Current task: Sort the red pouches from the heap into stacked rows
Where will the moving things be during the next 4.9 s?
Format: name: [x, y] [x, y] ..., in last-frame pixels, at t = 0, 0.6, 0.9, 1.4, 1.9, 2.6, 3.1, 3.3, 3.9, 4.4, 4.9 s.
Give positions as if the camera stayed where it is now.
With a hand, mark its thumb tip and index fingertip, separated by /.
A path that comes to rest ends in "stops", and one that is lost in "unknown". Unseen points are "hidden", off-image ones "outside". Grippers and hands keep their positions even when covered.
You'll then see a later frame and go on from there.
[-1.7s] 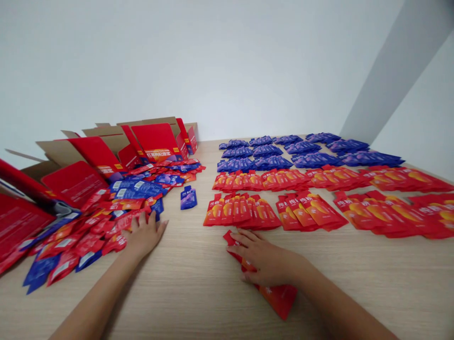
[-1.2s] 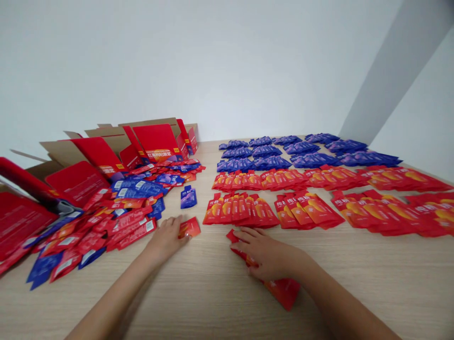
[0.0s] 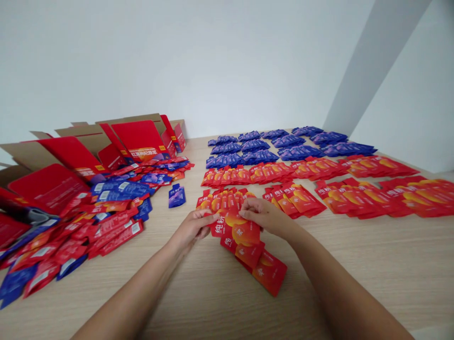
red pouch: [236, 228] [245, 241] [246, 242] [246, 242] [246, 242] [246, 242] hidden hidden hidden hidden hidden
red pouch: [123, 236] [123, 236] [117, 241] [162, 229] [218, 257] [230, 216] [249, 234] [253, 237] [258, 242] [262, 242] hidden
red pouch: hidden hidden hidden [123, 228] [123, 228] [123, 228] [123, 228] [123, 228] [124, 226] [159, 218] [229, 246]
left hand: [221, 215]/[209, 224] [164, 219]/[160, 214] [146, 226]/[132, 221] [167, 234]/[176, 223] [236, 241]/[234, 235] [218, 214]/[210, 216] [227, 223]/[225, 225] [228, 233]/[230, 233] [138, 224]/[137, 218] [165, 213]/[160, 222] [241, 233]/[242, 232]
right hand: [240, 214]/[244, 218] [249, 216]/[256, 225] [244, 212]/[252, 222] [238, 211]/[245, 228] [222, 223]/[226, 222] [240, 202]/[243, 200] [252, 222]/[252, 225] [256, 223]/[262, 232] [249, 234]/[257, 244] [235, 210]/[239, 218] [227, 215]/[236, 217]

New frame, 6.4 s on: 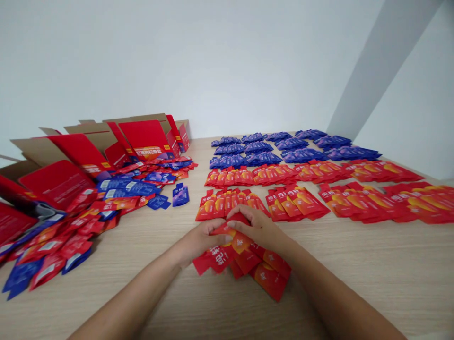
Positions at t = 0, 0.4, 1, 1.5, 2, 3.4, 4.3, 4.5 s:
red pouch: [222, 250] [240, 218] [261, 244] [254, 249] [256, 251] hidden hidden hidden
red pouch: hidden hidden hidden [124, 202] [127, 206] [248, 237] [261, 246] [261, 246]
left hand: [234, 239]/[233, 233] [226, 211]/[217, 223] [194, 201]/[196, 214] [150, 204]/[150, 195] [148, 215]/[150, 214] [236, 211]/[230, 210] [163, 214]/[151, 207] [164, 219]/[159, 213]
right hand: [230, 221]/[229, 218] [246, 201]/[245, 201] [245, 222]/[256, 231] [243, 217]/[253, 225] [244, 206]/[249, 217] [234, 227]/[231, 215] [249, 229]/[256, 230] [251, 231]/[260, 229]

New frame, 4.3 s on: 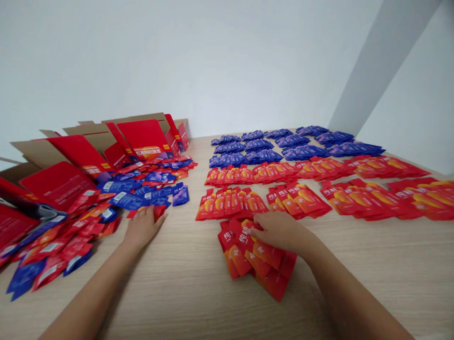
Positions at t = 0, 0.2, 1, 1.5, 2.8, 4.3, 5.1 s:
stack of red pouches: [258, 258] [258, 258] [255, 259] [260, 261] [262, 270] [259, 275] [216, 226]
red pouch: [147, 213] [148, 218] [184, 253] [212, 252] [267, 268] hidden hidden
left hand: [164, 214]/[152, 207] [165, 218]/[160, 213] [184, 243]/[172, 247] [209, 234]/[204, 231] [258, 259]/[254, 244] [269, 280]/[261, 247] [235, 245]/[234, 225]
right hand: [250, 228]/[257, 229] [251, 230]/[261, 228] [235, 222]/[234, 227] [216, 259]/[223, 252] [260, 253]/[267, 235] [264, 251]/[265, 237] [231, 241]/[252, 198]

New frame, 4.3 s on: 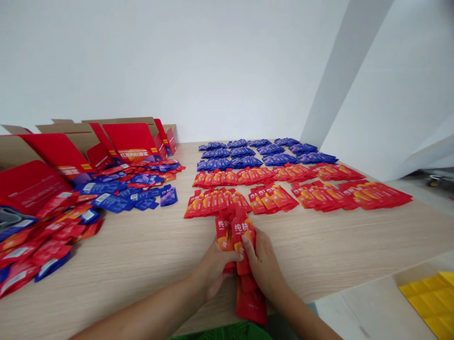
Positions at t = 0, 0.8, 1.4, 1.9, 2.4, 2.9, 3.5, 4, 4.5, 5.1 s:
stack of red pouches: [240, 250] [207, 208] [207, 219] [208, 219] [208, 223] [208, 223] [210, 224] [210, 231] [254, 220] [356, 231]
left hand: [248, 257]/[243, 234] [221, 231]/[220, 216] [215, 239]/[212, 222] [214, 242]/[211, 210] [215, 249]/[211, 207] [222, 243]/[209, 209] [220, 234]/[211, 215] [211, 238]/[211, 222] [246, 212]/[248, 210] [334, 225]/[349, 231]
right hand: [245, 237]/[247, 229] [218, 226]/[235, 191] [214, 237]/[223, 206] [212, 242]/[221, 208] [205, 252]/[217, 209] [206, 247]/[214, 209] [210, 248]/[212, 215] [208, 256]/[208, 226] [239, 232]/[238, 210] [340, 237]/[325, 216]

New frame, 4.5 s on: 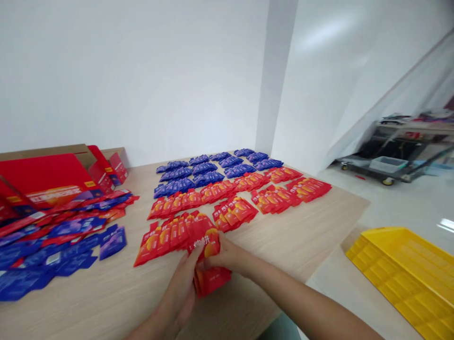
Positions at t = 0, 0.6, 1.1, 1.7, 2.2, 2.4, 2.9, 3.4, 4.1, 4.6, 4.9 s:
stack of red pouches: [208, 254] [297, 233] [308, 225] [343, 207] [339, 204] stops
left hand: [204, 241]/[208, 237] [285, 228]/[296, 231] unknown
right hand: [197, 270]/[197, 241] [289, 240]/[278, 221] [310, 239]/[301, 213] [343, 216]/[339, 198] [341, 213]/[338, 195] [341, 213]/[337, 195] [339, 211]/[336, 192] [335, 214]/[332, 189] [331, 193]/[334, 186] unknown

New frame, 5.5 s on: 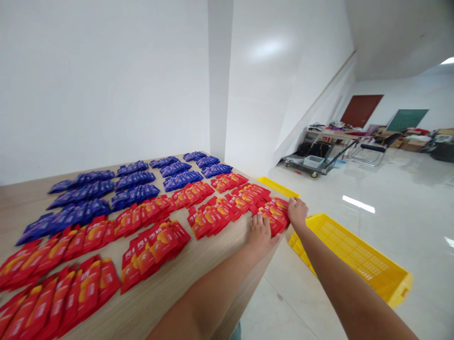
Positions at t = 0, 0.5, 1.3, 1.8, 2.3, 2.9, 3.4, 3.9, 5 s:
red pouch: hidden hidden hidden hidden outside outside outside [38, 335] outside
left hand: [278, 236]/[267, 219] [230, 275]/[235, 260] outside outside outside outside outside outside outside
right hand: [292, 198]/[293, 197] [226, 219]/[222, 208] [84, 291]/[63, 290] [72, 308]/[46, 312] [76, 306]/[48, 311] [68, 308]/[36, 318] outside outside/[20, 334] unknown

